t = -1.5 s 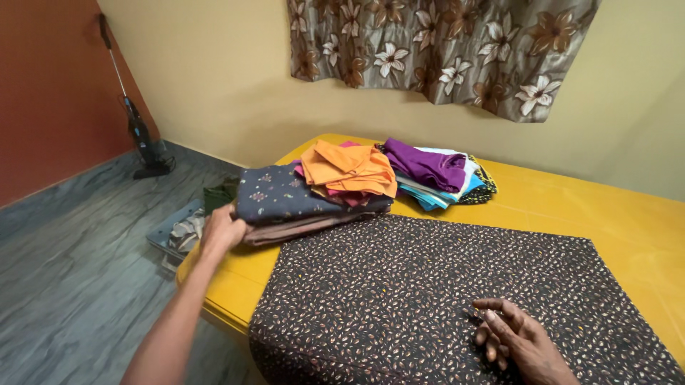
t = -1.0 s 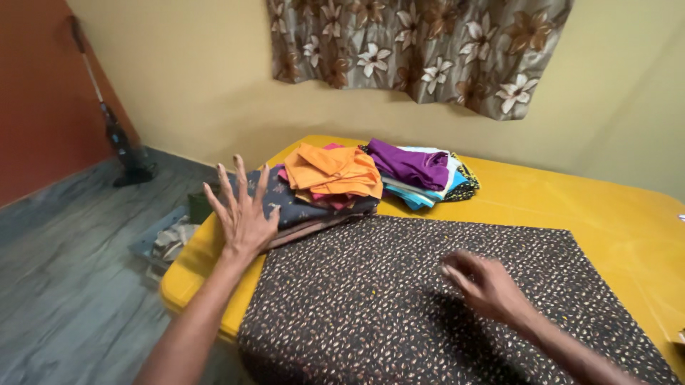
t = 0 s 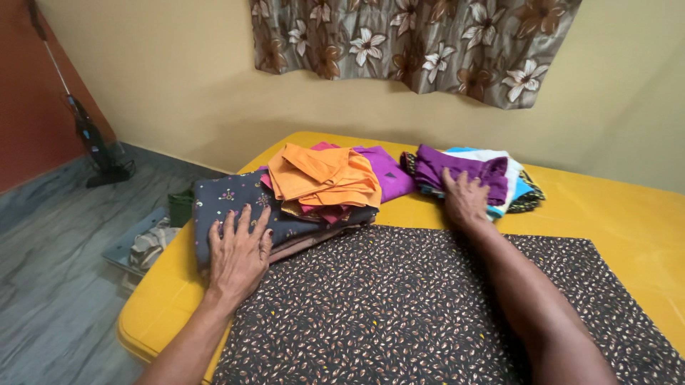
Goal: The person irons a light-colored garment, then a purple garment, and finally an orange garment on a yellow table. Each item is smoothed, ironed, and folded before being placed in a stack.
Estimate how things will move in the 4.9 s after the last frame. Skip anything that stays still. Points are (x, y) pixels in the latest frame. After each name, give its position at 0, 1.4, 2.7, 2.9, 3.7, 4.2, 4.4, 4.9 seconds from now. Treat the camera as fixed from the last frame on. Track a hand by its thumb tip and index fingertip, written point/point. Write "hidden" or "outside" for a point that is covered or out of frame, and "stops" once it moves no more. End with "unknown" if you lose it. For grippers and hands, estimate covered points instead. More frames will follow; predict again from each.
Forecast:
orange blouse: (325, 175) (304, 174) (393, 125) (443, 175) (440, 315) (434, 303) (430, 290) (474, 295)
pile of purple, white and turquoise clothes: (473, 180) (500, 189) stops
left hand: (267, 234)/(265, 206) (270, 235)/(266, 208) (268, 236)/(265, 210) (267, 235)/(263, 210) (382, 301)/(419, 278) (402, 249)/(402, 239) (397, 235)/(394, 223) (432, 222)/(442, 210)
right hand: (446, 196)/(444, 168) (321, 181)/(325, 164) (417, 137)/(410, 128) (464, 186)/(459, 191) (514, 317)/(500, 293) (501, 316)/(495, 290) (500, 317)/(500, 287) (622, 297)/(572, 303)

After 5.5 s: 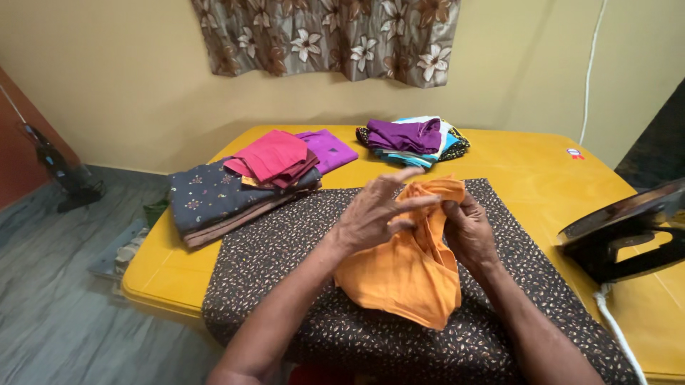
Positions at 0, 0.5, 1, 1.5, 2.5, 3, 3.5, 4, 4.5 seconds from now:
orange blouse: (407, 262) (394, 233) (368, 217) (431, 191) (390, 251) (387, 241) stops
left hand: (408, 219)/(426, 193) (341, 173)/(345, 164) (295, 172)/(306, 166) (336, 199)/(335, 168) (323, 188)/(328, 170) (329, 279)/(325, 265) (324, 281)/(337, 271) (313, 246)/(324, 251) (311, 257)/(323, 252)
right hand: (452, 202)/(442, 191) (488, 183)/(477, 187) (434, 229)/(434, 220) (528, 134)/(530, 125) (528, 209)/(527, 206) (486, 288)/(485, 279) (489, 281)/(485, 276) (475, 282)/(476, 277) (500, 259)/(501, 251)

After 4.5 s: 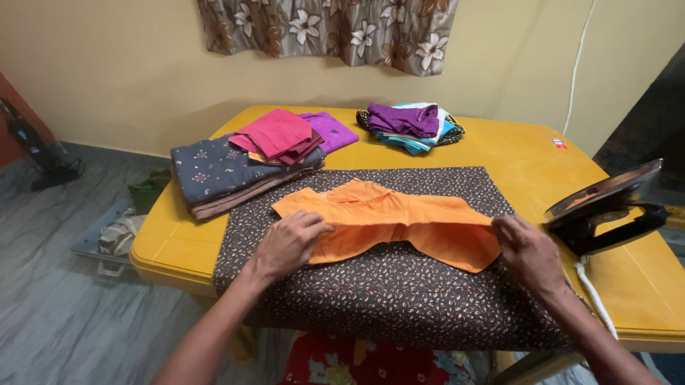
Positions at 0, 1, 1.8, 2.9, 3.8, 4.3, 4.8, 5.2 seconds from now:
orange blouse: (391, 219) (391, 215) (442, 138) (381, 225) (387, 236) (383, 238) stops
left hand: (317, 233)/(328, 228) (314, 226)/(310, 223) (307, 82)/(309, 77) (318, 272)/(323, 270) (363, 191)/(362, 180) (381, 189)/(379, 187) (371, 182)/(379, 177) (373, 204)/(371, 199)
right hand: (492, 234)/(493, 228) (480, 252)/(475, 242) (642, 129)/(605, 98) (501, 211)/(485, 198) (451, 199)/(447, 189) (416, 185)/(415, 186) (406, 196)/(396, 180) (395, 197)/(392, 189)

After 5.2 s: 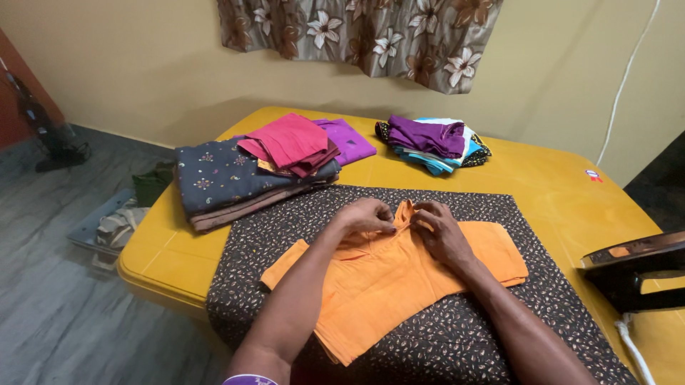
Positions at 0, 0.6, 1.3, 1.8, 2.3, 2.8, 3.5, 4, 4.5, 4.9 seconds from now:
orange blouse: (394, 274) (393, 276) (390, 273) (391, 271) (392, 274) (394, 268) (400, 261) (407, 223) (413, 243) (414, 242)
left hand: (389, 230)/(386, 224) (394, 232)/(395, 217) (381, 216)/(376, 213) (359, 226)/(358, 220) (322, 260)/(323, 242) (302, 261)/(285, 246) (305, 240)/(299, 230) (298, 188)/(299, 182) (324, 207)/(322, 206) (321, 219)/(318, 212)
right hand: (415, 227)/(412, 218) (418, 226)/(410, 208) (411, 232)/(406, 223) (410, 236)/(404, 214) (406, 244)/(404, 239) (463, 233)/(467, 216) (493, 232)/(503, 218) (526, 181)/(528, 180) (498, 241)/(502, 217) (377, 305)/(357, 280)

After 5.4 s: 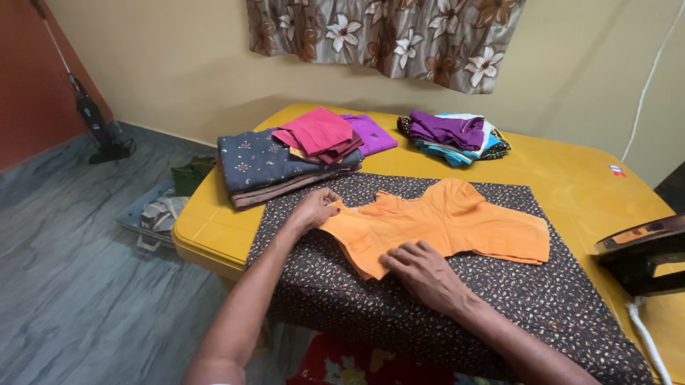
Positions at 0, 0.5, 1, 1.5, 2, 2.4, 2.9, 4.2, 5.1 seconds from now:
orange blouse: (426, 225) (425, 229) (445, 221) (419, 234) (418, 232) (424, 220) (455, 184) (445, 233) (472, 230)
black clothes iron: (645, 257) (645, 257) (645, 257) (645, 257) (645, 257) (645, 257) (645, 257) (661, 246) (385, 232)
left hand: (340, 211)/(339, 202) (335, 211)/(333, 201) (346, 199)/(347, 189) (378, 273)/(379, 256) (362, 281)/(368, 264) (356, 227)/(367, 216) (368, 129)/(372, 114) (373, 278)/(377, 264) (371, 286)/(374, 270)
right hand: (397, 273)/(382, 255) (371, 293)/(355, 272) (404, 244)/(393, 231) (466, 259)/(463, 237) (523, 269)/(511, 249) (538, 238)/(531, 233) (616, 147)/(604, 138) (648, 270)/(657, 267) (408, 214)/(423, 209)

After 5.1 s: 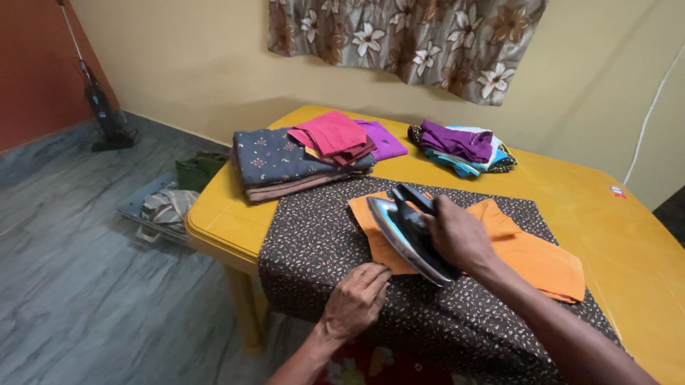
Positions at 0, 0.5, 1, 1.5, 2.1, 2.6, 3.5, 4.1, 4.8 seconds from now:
black clothes iron: (412, 233) (401, 239) (379, 216) (424, 253) (426, 227) (452, 244) (455, 239) (482, 210) (513, 241)
left hand: (384, 287)/(388, 271) (384, 285)/(388, 269) (386, 285)/(388, 270) (387, 287)/(390, 271) (392, 245)/(394, 237) (430, 250)/(418, 227) (419, 245)/(408, 218) (417, 246)/(407, 218) (455, 270)/(461, 250)
right hand: (425, 216)/(440, 212) (423, 232)/(416, 203) (394, 205)/(395, 181) (437, 242)/(436, 214) (437, 215)/(440, 191) (457, 246)/(461, 216) (466, 241)/(472, 213) (493, 209)/(500, 187) (526, 242)/(534, 216)

